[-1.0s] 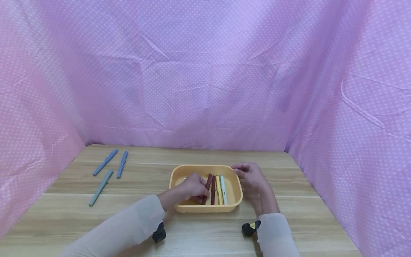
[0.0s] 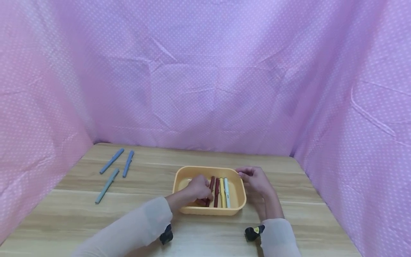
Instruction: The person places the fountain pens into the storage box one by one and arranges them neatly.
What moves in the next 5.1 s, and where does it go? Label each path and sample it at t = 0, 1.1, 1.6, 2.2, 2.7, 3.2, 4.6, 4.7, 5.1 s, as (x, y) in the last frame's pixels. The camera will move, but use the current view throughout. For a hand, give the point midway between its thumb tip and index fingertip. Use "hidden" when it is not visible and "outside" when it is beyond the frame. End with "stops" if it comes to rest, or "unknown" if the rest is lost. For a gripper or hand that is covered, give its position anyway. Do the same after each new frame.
left hand: (208, 199) (211, 193) (210, 192) (202, 181) (191, 172) (176, 167) (132, 158) (131, 158) (123, 160)

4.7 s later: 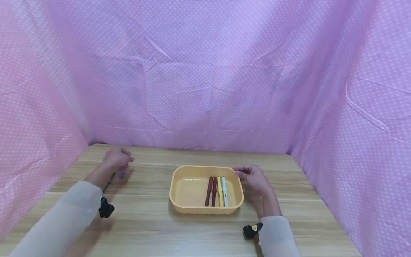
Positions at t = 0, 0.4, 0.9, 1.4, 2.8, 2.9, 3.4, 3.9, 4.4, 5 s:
blue fountain pen: (124, 166) (124, 166) (124, 166) (123, 166) (125, 159) (125, 159) (130, 159) (138, 163) (142, 165) (148, 167)
left hand: (126, 159) (119, 161) (116, 160) (119, 162) (125, 157) (126, 156) (131, 155) (138, 159) (144, 161) (150, 164)

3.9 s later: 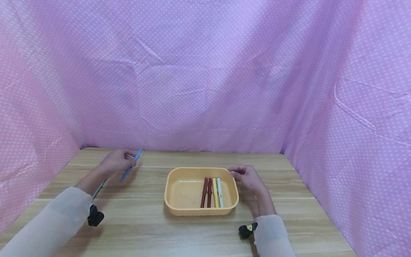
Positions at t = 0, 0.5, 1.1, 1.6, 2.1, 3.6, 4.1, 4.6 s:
blue fountain pen: (132, 166) (137, 167) (142, 169) (148, 172) (155, 175) (180, 180) (186, 182) (192, 187)
left hand: (132, 161) (138, 164) (145, 166) (150, 169) (157, 171) (182, 177) (188, 179) (193, 184)

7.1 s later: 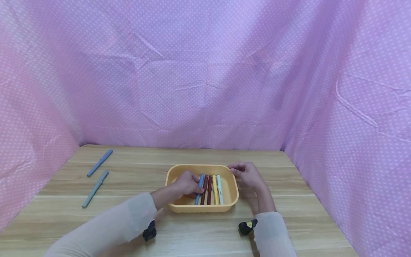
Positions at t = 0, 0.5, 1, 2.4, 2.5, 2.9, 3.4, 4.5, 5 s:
left hand: (200, 190) (199, 189) (195, 183) (157, 169) (153, 169) (135, 168) (115, 169) (93, 181) (96, 182)

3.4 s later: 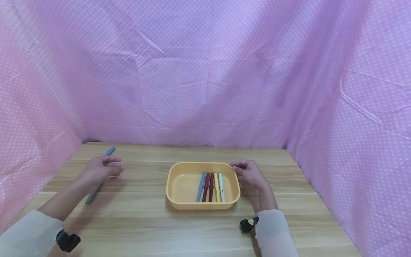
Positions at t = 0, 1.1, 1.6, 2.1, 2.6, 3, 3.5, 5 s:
gray-green fountain pen: (98, 186) (99, 186) (100, 186) (101, 185) (106, 182) (116, 178) (126, 176) (149, 173)
left hand: (117, 166) (95, 178) (98, 179) (100, 179) (105, 175) (115, 172) (126, 169) (152, 166)

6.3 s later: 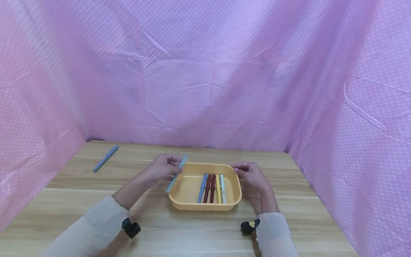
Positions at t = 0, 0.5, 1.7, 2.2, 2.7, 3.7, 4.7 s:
gray-green fountain pen: (177, 173) (189, 176) (198, 185) stops
left hand: (180, 168) (191, 170) (201, 183) (199, 186) (198, 187) (194, 183) (177, 168)

